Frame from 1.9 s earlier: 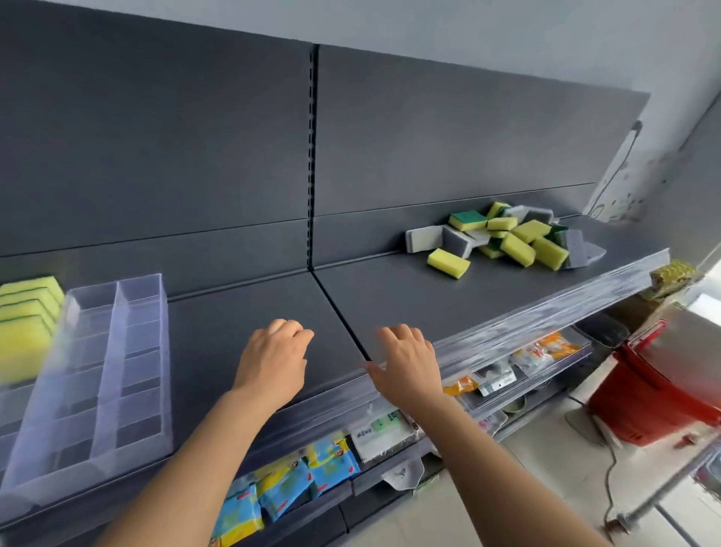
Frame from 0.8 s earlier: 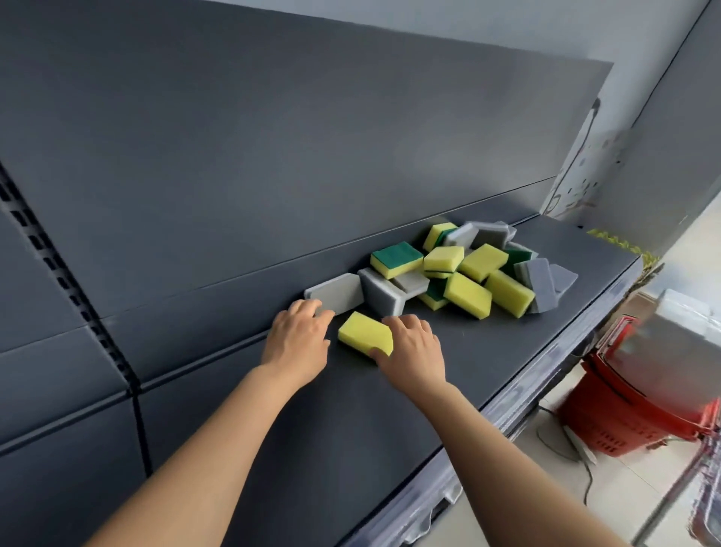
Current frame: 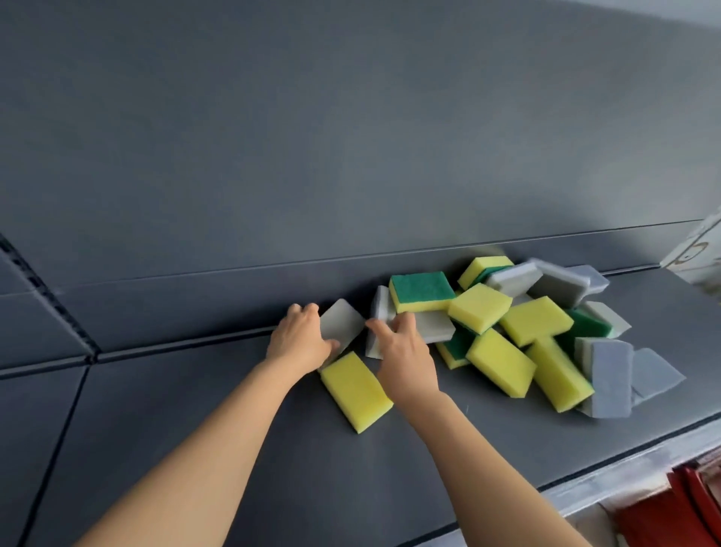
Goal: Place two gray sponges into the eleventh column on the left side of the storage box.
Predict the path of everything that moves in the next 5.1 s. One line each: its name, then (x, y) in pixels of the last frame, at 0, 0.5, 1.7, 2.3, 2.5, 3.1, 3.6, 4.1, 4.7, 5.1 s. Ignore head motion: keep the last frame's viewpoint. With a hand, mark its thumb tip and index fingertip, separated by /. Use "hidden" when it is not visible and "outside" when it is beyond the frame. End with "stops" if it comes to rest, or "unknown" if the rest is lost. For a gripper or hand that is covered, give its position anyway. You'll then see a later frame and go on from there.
gray sponge: (340, 325) (248, 331) hidden hidden hidden hidden hidden hidden hidden hidden
gray sponge: (381, 317) (318, 305) hidden hidden hidden hidden hidden hidden hidden hidden
left hand: (338, 338)/(315, 311) (257, 341)/(208, 288) unknown
right hand: (391, 356)/(370, 318) (321, 313)/(336, 294) unknown

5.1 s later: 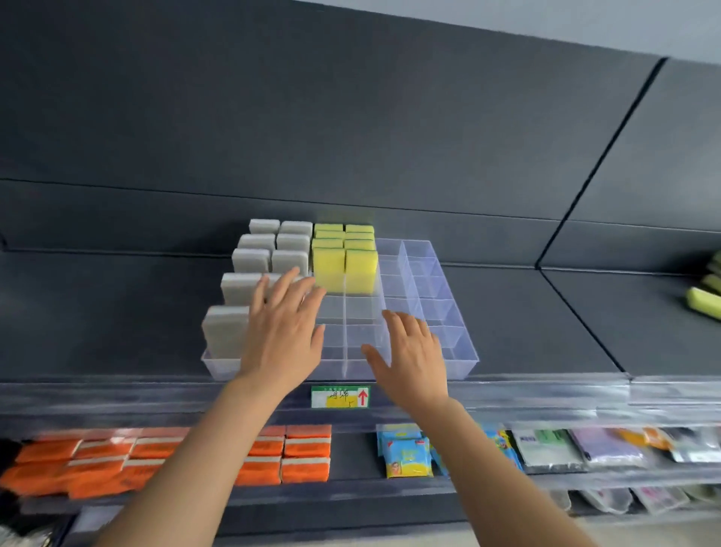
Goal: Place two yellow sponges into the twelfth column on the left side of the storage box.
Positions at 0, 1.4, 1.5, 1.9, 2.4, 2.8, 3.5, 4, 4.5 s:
yellow sponge with green backing: (705, 302) (705, 302) (705, 302) (705, 302) outside outside outside (683, 339) (593, 371)
yellow sponge with green backing: hidden outside outside outside outside outside outside outside (632, 342)
left hand: (319, 329)/(318, 292) outside outside outside outside/(706, 279) outside outside (676, 327)/(677, 311) (585, 357)/(582, 336)
right hand: (364, 340)/(383, 309) outside outside outside outside outside outside (704, 309)/(699, 288) (612, 331)/(606, 306)

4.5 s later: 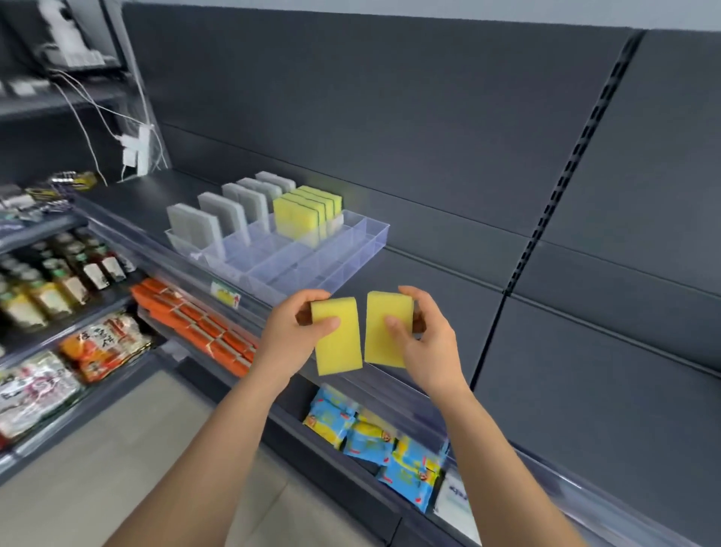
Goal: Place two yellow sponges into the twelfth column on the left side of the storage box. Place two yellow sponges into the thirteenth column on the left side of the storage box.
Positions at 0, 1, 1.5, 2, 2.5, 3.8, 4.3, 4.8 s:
yellow sponge with green backing: (337, 335) (255, 208) (267, 205) (274, 214) stops
yellow sponge with green backing: (389, 328) (292, 206) (294, 221) (294, 230) stops
left hand: (337, 320)/(332, 294) (254, 203)/(256, 184) (262, 198)/(275, 184) (270, 203)/(286, 198) (274, 215)/(284, 204) (327, 239)/(339, 225) (426, 314)/(441, 303) (585, 413)/(605, 400)
right hand: (390, 317)/(397, 291) (296, 207)/(303, 191) (297, 222)/(303, 207) (299, 230)/(306, 217) (296, 229)/(304, 217) (349, 261)/(371, 243) (456, 364)/(483, 353) (628, 487)/(677, 481)

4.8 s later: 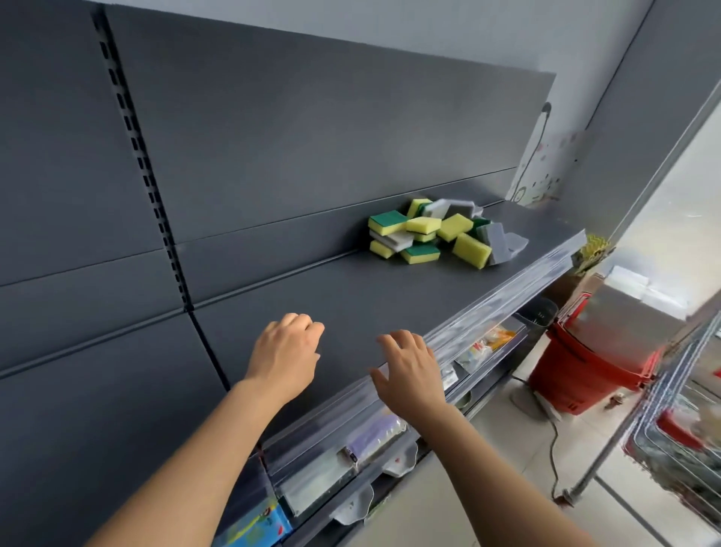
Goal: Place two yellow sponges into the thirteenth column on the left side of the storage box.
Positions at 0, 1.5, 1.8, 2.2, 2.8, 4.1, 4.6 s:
yellow sponge with green backing: (424, 224) (434, 220) (436, 218) (411, 229) (324, 303) outside outside
yellow sponge with green backing: (472, 250) (470, 234) (475, 231) (453, 228) (376, 275) outside outside
left hand: (321, 347)/(321, 328) (432, 212)/(418, 217) (422, 220)/(421, 200) (401, 225)/(397, 216) (300, 297)/(302, 290) outside outside
right hand: (369, 363)/(377, 335) (463, 247)/(462, 239) (468, 241)/(468, 222) (435, 238)/(433, 221) (348, 280)/(337, 261) outside outside

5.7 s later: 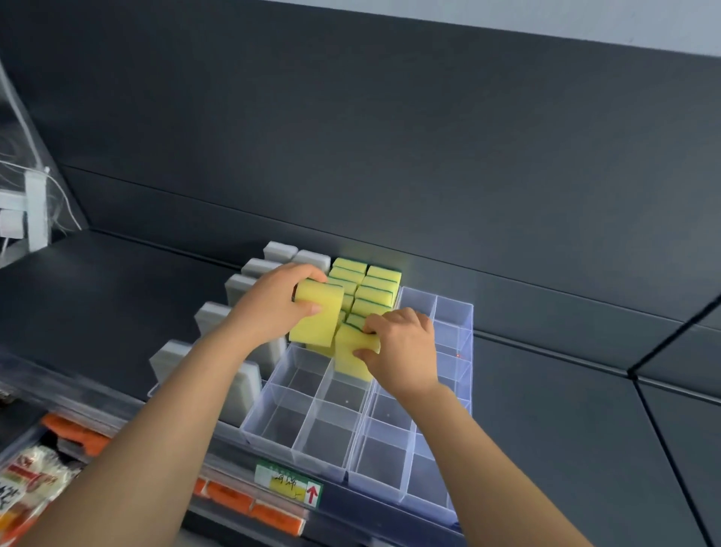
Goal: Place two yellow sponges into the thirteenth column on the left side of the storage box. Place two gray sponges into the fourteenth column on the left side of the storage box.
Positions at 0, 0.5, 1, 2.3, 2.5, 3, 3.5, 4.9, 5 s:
yellow sponge with green backing: (317, 314) (323, 326) (320, 342) (315, 343) stops
left hand: (318, 304)/(328, 279) (320, 319)/(328, 300) (318, 339)/(329, 311) (378, 326)/(383, 304) (439, 360)/(448, 337) (667, 499)/(670, 476) outside outside outside
right hand: (354, 349)/(365, 327) (353, 351)/(365, 328) (351, 355)/(367, 330) (427, 356)/(436, 336) (495, 397)/(515, 376) outside outside outside outside

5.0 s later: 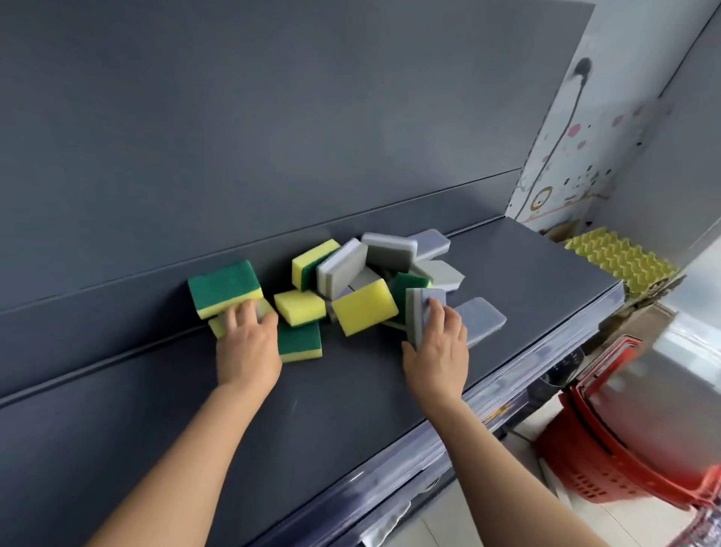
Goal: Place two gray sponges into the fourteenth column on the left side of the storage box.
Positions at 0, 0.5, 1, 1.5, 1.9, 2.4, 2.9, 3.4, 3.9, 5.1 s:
gray sponge: hidden (260, 305) (227, 314) (232, 305) (200, 324) outside hidden hidden hidden outside
gray sponge: (425, 314) (402, 290) (361, 270) (345, 278) (311, 280) (45, 470) hidden hidden hidden hidden
left hand: (257, 345)/(268, 324) (258, 320)/(261, 287) (202, 309)/(208, 290) (236, 322)/(202, 293) (199, 319)/(171, 327) outside unknown
right hand: (408, 345)/(431, 301) (400, 322)/(407, 264) (371, 305)/(371, 251) (341, 305)/(358, 249) (309, 297)/(323, 231) (69, 431)/(73, 366) outside unknown

